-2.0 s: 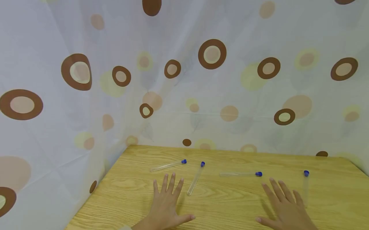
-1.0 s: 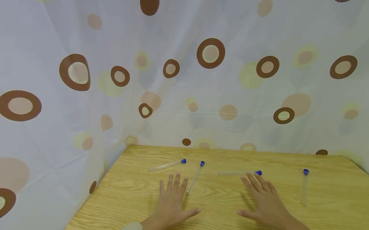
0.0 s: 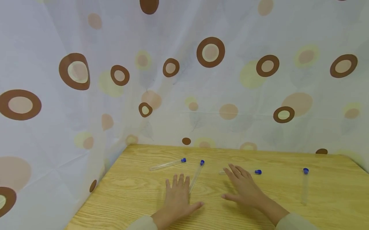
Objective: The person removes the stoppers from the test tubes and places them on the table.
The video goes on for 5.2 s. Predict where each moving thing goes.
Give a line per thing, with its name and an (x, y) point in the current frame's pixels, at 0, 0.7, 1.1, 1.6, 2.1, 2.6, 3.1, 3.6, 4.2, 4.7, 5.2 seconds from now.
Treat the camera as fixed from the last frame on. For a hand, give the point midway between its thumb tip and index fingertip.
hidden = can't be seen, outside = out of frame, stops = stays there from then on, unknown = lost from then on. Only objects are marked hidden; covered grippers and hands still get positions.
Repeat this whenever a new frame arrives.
blue stopper: (202, 162) (202, 162) (202, 162) (202, 162) (202, 162) (202, 163) (205, 165) (208, 168) hidden hidden hidden
left hand: (200, 186) (199, 184) (198, 184) (196, 184) (195, 185) (193, 185) (189, 186) (186, 186) (183, 185) (180, 183) (181, 182)
right hand: (225, 178) (214, 174) (210, 172) (206, 170) (200, 170) (203, 173) (202, 173) (202, 175) (207, 175) (210, 177) (211, 178)

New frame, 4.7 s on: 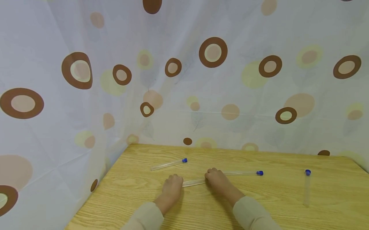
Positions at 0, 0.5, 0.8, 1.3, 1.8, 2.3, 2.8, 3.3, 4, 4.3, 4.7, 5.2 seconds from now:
clear test tube: (195, 182) (197, 181) (198, 181) (201, 182) (205, 184) (209, 185) (211, 187) (212, 188) (215, 190) (217, 191) (220, 193) (223, 195)
blue stopper: hidden hidden hidden hidden (224, 185) (230, 188) (233, 189) (234, 190) (236, 193) (239, 194) (243, 196) (246, 197)
left hand: (182, 184) (182, 182) (185, 180) (187, 180) (192, 181) (196, 183) (198, 184) (198, 184) (200, 186) (202, 188) (205, 189) (208, 190)
right hand: (212, 178) (212, 178) (214, 177) (218, 179) (222, 183) (227, 185) (231, 187) (233, 189) (237, 192) (239, 193) (242, 194) (246, 195)

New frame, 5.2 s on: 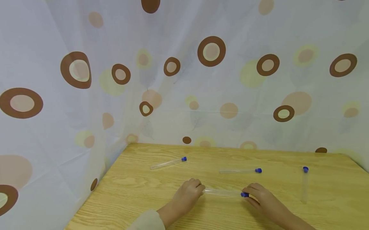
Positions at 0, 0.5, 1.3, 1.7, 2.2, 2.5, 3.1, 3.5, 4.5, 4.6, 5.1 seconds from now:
clear test tube: (223, 192) (226, 194) (230, 196) (232, 197) (233, 197) stops
blue stopper: (245, 194) (249, 196) (253, 198) (255, 199) (257, 200) (258, 201) stops
left hand: (207, 188) (209, 190) (212, 192) (214, 193) (215, 194) (216, 194) stops
right hand: (245, 193) (248, 195) (252, 197) (254, 197) (256, 198) stops

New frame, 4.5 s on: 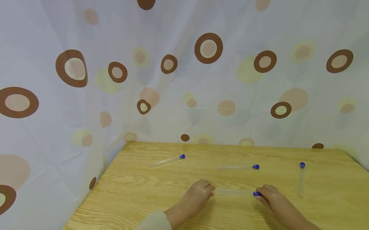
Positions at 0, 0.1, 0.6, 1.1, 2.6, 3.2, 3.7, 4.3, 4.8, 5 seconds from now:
clear test tube: (234, 192) (234, 193) (233, 193) (233, 194) (230, 194) (225, 192) (221, 190) (220, 187) stops
blue stopper: (257, 194) (257, 194) (257, 195) (257, 197) (262, 195) (262, 194) (264, 192) stops
left hand: (216, 189) (217, 189) (217, 189) (216, 189) (212, 190) (208, 188) (205, 185) stops
right hand: (255, 193) (255, 193) (255, 195) (255, 195) (260, 193) (261, 192) (264, 190) stops

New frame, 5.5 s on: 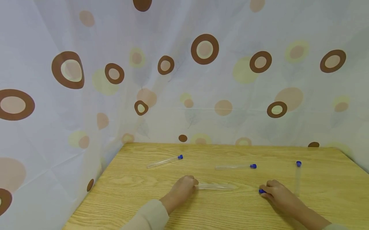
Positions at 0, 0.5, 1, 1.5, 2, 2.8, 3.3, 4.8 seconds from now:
left hand: (199, 185) (200, 186) (201, 186) (201, 187) (201, 186) (202, 187) (201, 188) (207, 176)
right hand: (260, 189) (259, 189) (259, 188) (260, 189) (260, 189) (260, 189) (259, 190) (257, 182)

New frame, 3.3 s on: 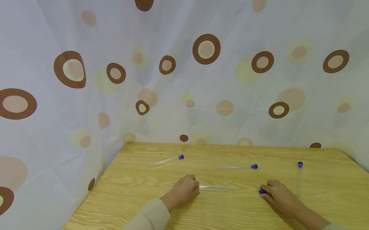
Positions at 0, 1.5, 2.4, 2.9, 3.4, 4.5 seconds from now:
left hand: (202, 188) (209, 176) (214, 172) (219, 170) (222, 169) (227, 173)
right hand: (260, 190) (258, 182) (255, 175) (254, 172) (251, 167) (250, 167)

